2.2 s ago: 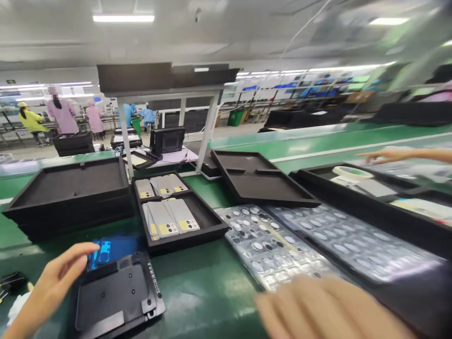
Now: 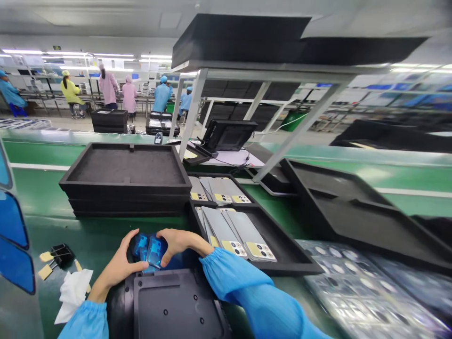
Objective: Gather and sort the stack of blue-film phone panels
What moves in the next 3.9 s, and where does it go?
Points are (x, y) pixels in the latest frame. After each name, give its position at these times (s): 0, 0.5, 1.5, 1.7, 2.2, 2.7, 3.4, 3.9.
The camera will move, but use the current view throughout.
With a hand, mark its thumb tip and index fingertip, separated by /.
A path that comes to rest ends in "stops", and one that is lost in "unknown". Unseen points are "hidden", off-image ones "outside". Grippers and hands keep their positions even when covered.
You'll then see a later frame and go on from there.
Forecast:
stack of blue-film phone panels: (157, 250) (159, 251) (161, 242) (160, 242) (168, 207) (175, 207) (188, 202) (352, 303)
left hand: (146, 263)/(138, 232) (144, 249)/(140, 232) (144, 251)/(137, 232) (143, 243)/(139, 230) (167, 213)/(155, 198) (178, 208)/(169, 195) (195, 203)/(183, 188) (412, 330)/(317, 265)
right hand: (156, 255)/(155, 245) (155, 256)/(157, 253) (152, 232)/(152, 232) (150, 233)/(151, 233) (168, 202)/(172, 195) (172, 200)/(174, 196) (182, 195)/(181, 195) (330, 296)/(324, 288)

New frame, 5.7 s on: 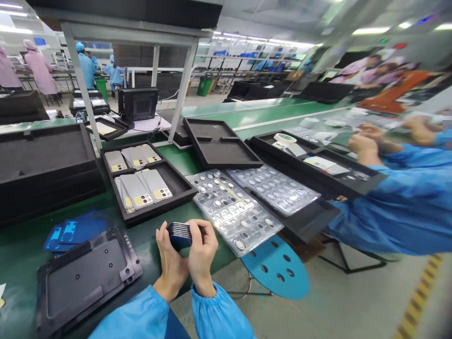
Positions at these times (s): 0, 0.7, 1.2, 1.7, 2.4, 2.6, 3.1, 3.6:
stack of blue-film phone panels: (180, 235) (189, 269) stops
left hand: (187, 244)/(164, 227) (202, 297)/(191, 234) (199, 287)/(185, 229) (199, 290)/(180, 227) (197, 285)/(179, 229) (199, 287)/(180, 229) (200, 290)/(182, 228) (197, 278)/(181, 230)
right hand: (192, 222)/(189, 227) (193, 264)/(203, 237) (190, 260)/(201, 231) (189, 256)/(202, 229) (188, 254)/(195, 230) (185, 256)/(195, 228) (184, 257)/(191, 230) (188, 251)/(191, 227)

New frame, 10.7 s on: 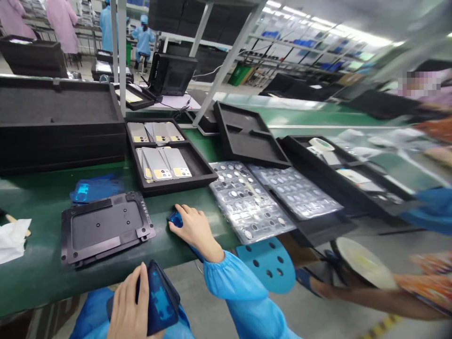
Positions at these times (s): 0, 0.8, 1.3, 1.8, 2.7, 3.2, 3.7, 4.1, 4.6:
stack of blue-film phone panels: (152, 301) (169, 281) (220, 277) (249, 272) (231, 285) (206, 301) (178, 319) outside outside
single blue-film phone panel: (187, 234) (193, 229) (193, 229) (197, 232) (218, 290) (198, 298) (165, 319) hidden hidden
left hand: (149, 310)/(141, 268) (179, 274)/(152, 238) (187, 255)/(176, 231) (192, 229)/(184, 204) (202, 262)/(184, 224) (183, 273)/(170, 235) (154, 308)/(146, 268) outside/(108, 289) (97, 317)/(88, 288)
right hand: (174, 222)/(177, 208) outside/(179, 257) (242, 309)/(196, 278) (273, 296)/(231, 268) (241, 304)/(209, 294) unknown

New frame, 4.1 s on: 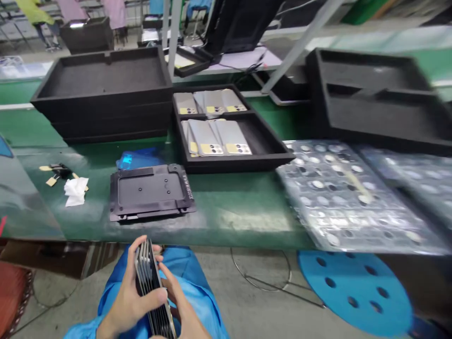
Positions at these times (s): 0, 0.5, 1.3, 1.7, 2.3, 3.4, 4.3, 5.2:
stack of blue-film phone panels: (154, 290) (136, 286) (104, 273) (108, 271) (109, 270) (108, 274) (112, 273) (113, 271)
left hand: (160, 291)/(141, 240) (132, 256)/(125, 235) (105, 249)/(95, 228) (109, 248)/(99, 227) (110, 247)/(100, 230) (107, 250)/(97, 230) (111, 256)/(97, 237) (115, 253)/(99, 229)
right hand: outside/(157, 264) (155, 324)/(142, 274) (120, 315)/(126, 281) (117, 313)/(121, 276) (113, 319)/(118, 275) (113, 321)/(114, 269) stops

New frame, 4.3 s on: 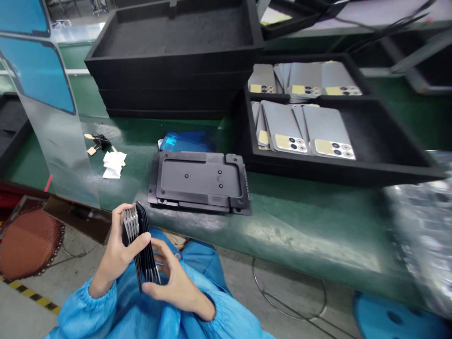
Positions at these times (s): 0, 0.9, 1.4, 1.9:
left hand: (145, 232)/(131, 209) (151, 230)/(133, 202) stops
right hand: (140, 291)/(143, 243) (141, 292)/(145, 242) (141, 293)/(145, 241) (133, 305)/(146, 238)

